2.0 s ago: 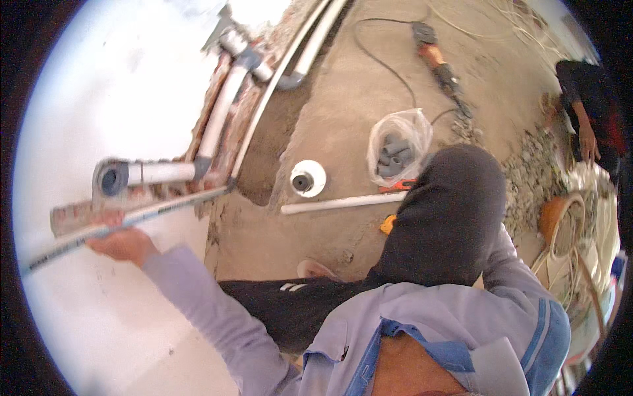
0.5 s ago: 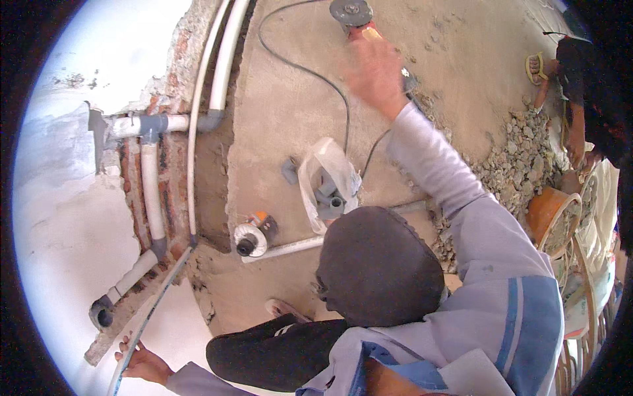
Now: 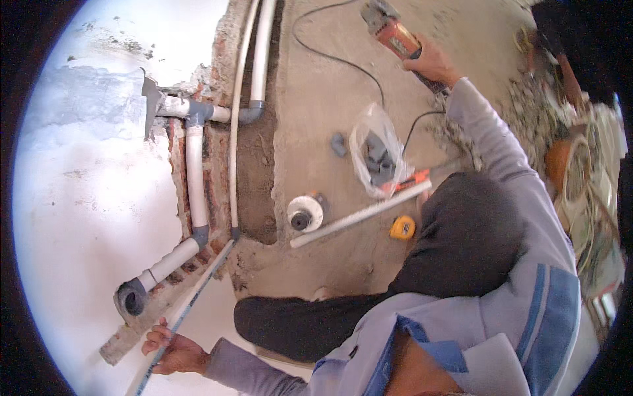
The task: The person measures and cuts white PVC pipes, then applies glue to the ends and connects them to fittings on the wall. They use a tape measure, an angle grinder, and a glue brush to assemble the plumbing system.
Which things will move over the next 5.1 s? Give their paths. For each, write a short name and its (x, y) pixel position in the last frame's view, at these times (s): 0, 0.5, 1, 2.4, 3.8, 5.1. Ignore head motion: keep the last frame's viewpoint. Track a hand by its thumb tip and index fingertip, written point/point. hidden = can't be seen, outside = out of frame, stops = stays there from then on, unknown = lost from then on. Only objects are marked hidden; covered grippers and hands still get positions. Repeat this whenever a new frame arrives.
long white PVC pipe with blue print: (178, 322) (163, 341) (161, 339) (435, 229) (427, 244) (441, 255)
red angle grinder: (404, 45) (557, 228) hidden (458, 286) (448, 285) (442, 287)
left hand: (150, 369)/(154, 342) (140, 354)/(155, 323) (221, 372)/(220, 340) (437, 237)/(431, 226) (412, 247)/(418, 250) unknown
right hand: (406, 64)/(410, 40) (564, 302)/(618, 221) unknown

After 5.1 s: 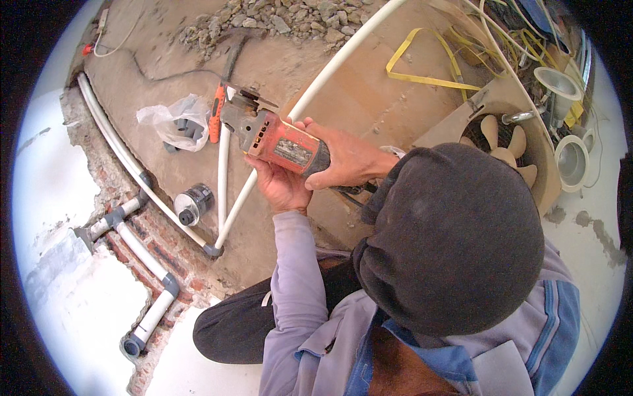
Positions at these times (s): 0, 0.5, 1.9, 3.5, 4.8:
long white PVC pipe with blue print: (295, 115) (295, 115) (302, 96) (305, 89) (301, 87)
red angle grinder: (282, 145) (280, 144) (308, 133) stops
right hand: (314, 184)/(300, 129) (313, 182)/(298, 133) (337, 172)/(335, 135) (322, 176)/(327, 140) (320, 174)/(325, 138)

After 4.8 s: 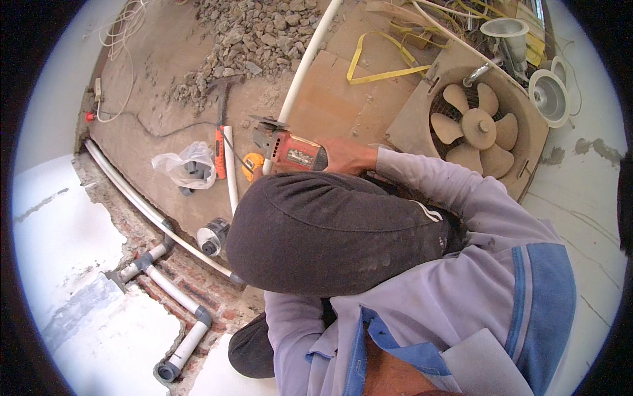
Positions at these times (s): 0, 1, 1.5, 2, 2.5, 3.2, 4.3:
long white PVC pipe with blue print: (284, 116) (281, 114) (279, 114) (279, 114) (264, 169) (247, 235) (230, 251)
red angle grinder: (295, 152) (295, 151) (295, 151) (297, 149) (290, 147) (203, 124) (26, 181)
left hand: (285, 171)/(273, 166) (284, 170)/(270, 165) (284, 172)/(268, 166) (284, 175)/(267, 168) (286, 178)/(267, 169) (190, 157)/(213, 107) (268, 198)/(263, 190)
right hand: (313, 182)/(313, 153) (313, 182)/(314, 152) (313, 183)/(313, 154) (312, 183)/(310, 154) (307, 177)/(301, 145) (252, 145)/(229, 116) unknown

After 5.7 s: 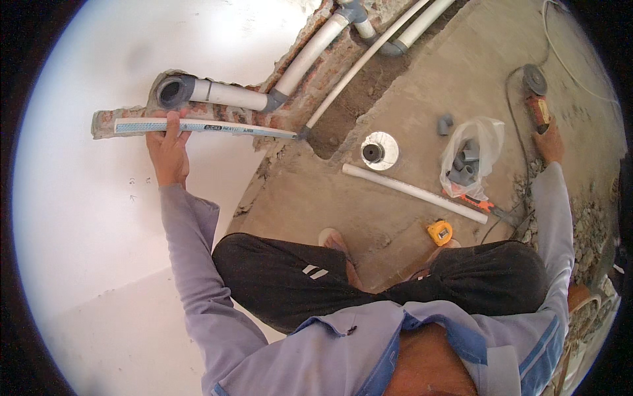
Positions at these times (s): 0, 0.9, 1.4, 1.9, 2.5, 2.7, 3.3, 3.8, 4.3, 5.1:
long white PVC pipe with blue print: (203, 126) (205, 117) (205, 128) (211, 106) (201, 114) (210, 112) (184, 129) (179, 131) (169, 136) (294, 239)
red angle grinder: (538, 107) (542, 108) (539, 103) (547, 115) (490, 147) stops
gray PVC elbow fitting: (445, 124) (445, 124) (445, 124) (445, 124) (445, 124) (445, 123) (446, 121) (106, 124) (102, 138) (334, 119)
left hand: (174, 112)/(168, 112) (185, 106)/(187, 119) (169, 121)/(172, 122) (180, 95)/(180, 106) (176, 98)/(178, 107) (183, 99)/(178, 106) (180, 110)/(179, 114) (187, 101)/(181, 102) (188, 104)/(183, 109) (326, 243)/(339, 235)
right hand: (536, 132)/(551, 115) (540, 126)/(556, 113) (531, 126)/(548, 110) (544, 136)/(560, 120) (443, 143)/(426, 128) (428, 143)/(423, 139) (441, 127)/(443, 108) (110, 121)/(100, 100) (106, 119)/(100, 103) (343, 92)/(337, 117)

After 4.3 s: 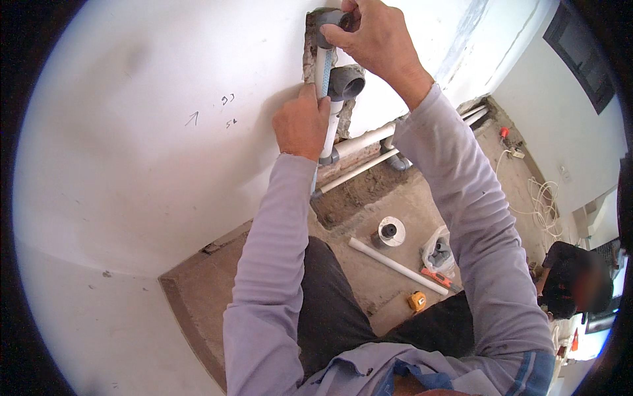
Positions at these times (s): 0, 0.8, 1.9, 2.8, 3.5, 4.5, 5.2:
long white PVC pipe with blue print: (319, 109) (387, 259) (359, 281) (390, 268) (379, 260) (382, 276) (366, 270)
gray PVC elbow fitting: (329, 27) (450, 187) (464, 254) (422, 278) (423, 284) stops
black glue cap with brush: (389, 231) (389, 231) (389, 231) (389, 231) (384, 226) hidden (406, 223)
left hand: (326, 102)/(310, 100) (382, 286)/(399, 276) (374, 317)/(383, 313) (386, 280)/(389, 273) (374, 275)/(374, 266) (413, 310)/(405, 302) (382, 296)/(378, 291)
right hand: (331, 23)/(353, 13) (449, 176)/(437, 188) (468, 247)/(461, 261) (421, 282)/(428, 278) (383, 230)/(386, 227) (383, 233)/(381, 226) (405, 229)/(405, 218)

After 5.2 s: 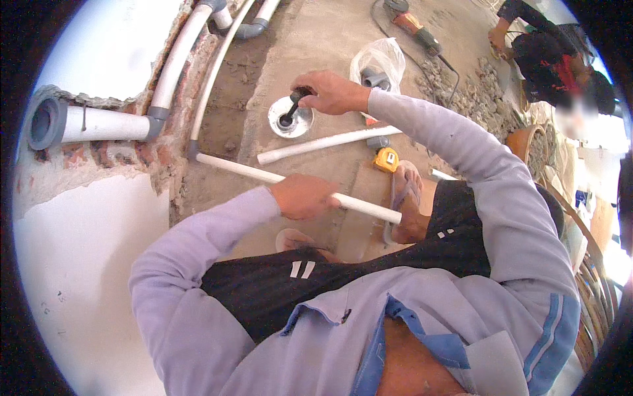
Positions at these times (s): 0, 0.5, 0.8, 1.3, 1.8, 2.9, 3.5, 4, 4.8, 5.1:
long white PVC pipe with blue print: (297, 186) (290, 187) (301, 190) (313, 189) (318, 188) (321, 172) (340, 176) (339, 181) (306, 183) (336, 174)
black glue cap with brush: (298, 99) (318, 102) (378, 139) (409, 170) (412, 176) (483, 181) (458, 240) (469, 244) (456, 159) (484, 154)
left hand: (334, 204)/(328, 194) (322, 201)/(316, 196) (320, 199)/(315, 196) (320, 195)/(314, 189) (320, 193)/(307, 190) (315, 179)/(301, 183) (335, 182)/(317, 184) (338, 188)/(321, 188) (325, 198)/(322, 185) (360, 186)/(357, 174)
right hand: (303, 105)/(295, 90) (325, 96)/(318, 95) (385, 132)/(369, 128) (414, 169)/(397, 164) (420, 174)/(404, 167) (489, 198)/(499, 168) (445, 258)/(475, 240) (461, 260)/(489, 239) (472, 165)/(462, 164) (503, 167)/(493, 159)

